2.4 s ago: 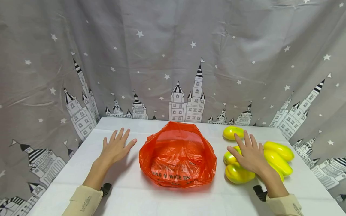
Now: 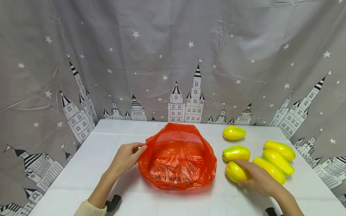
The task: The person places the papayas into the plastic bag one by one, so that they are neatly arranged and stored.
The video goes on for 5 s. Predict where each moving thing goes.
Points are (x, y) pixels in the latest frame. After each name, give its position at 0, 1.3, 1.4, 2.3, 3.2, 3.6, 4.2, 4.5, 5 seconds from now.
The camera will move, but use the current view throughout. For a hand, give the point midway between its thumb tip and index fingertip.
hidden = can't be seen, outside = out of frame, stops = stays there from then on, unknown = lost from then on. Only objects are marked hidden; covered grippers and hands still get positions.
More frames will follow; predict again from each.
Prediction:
yellow-green papaya: (238, 173) (239, 171) (237, 167) (214, 153) (179, 145) (174, 143) (170, 143) (169, 144) (169, 146)
right hand: (227, 172) (230, 168) (229, 165) (202, 152) (171, 144) (166, 142) (161, 142) (160, 143) (158, 145)

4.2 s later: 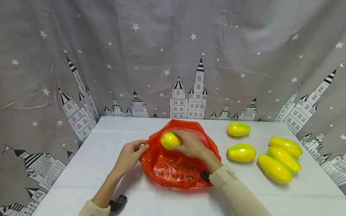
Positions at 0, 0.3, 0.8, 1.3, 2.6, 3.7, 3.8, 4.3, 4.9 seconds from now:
right hand: (163, 140) (162, 141) (160, 144) (161, 143) (162, 143) (164, 143) (165, 143) (174, 145) (185, 147)

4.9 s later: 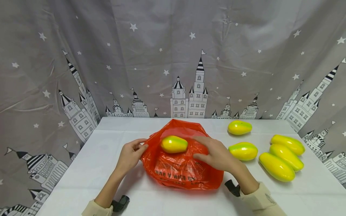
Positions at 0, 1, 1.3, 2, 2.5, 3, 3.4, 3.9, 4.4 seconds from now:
right hand: (185, 146) (210, 146) (218, 146) (226, 147) (228, 150) (229, 152) stops

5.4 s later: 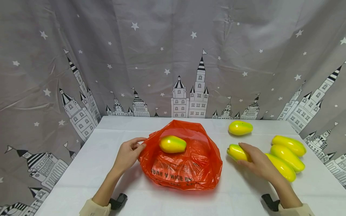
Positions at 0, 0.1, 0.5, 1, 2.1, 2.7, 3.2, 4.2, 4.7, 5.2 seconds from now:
yellow-green papaya: (240, 153) (239, 153) (238, 152) (236, 152) (223, 153) (216, 153) (203, 154) (181, 153) (176, 151) (174, 151)
right hand: (231, 152) (230, 152) (230, 151) (228, 151) (214, 151) (206, 151) (193, 153) (174, 152) (170, 149) (167, 149)

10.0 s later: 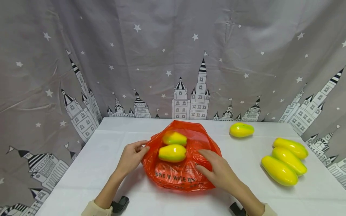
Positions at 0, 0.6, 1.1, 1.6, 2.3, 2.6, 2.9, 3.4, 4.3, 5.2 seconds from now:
long yellow-green papaya: (279, 171) (279, 171) (279, 171) (279, 171) (278, 169) (278, 169) (277, 170) (274, 174) stops
right hand: (190, 158) (206, 159) (218, 159) (236, 162) (264, 163) (267, 163) (266, 165) (265, 166) stops

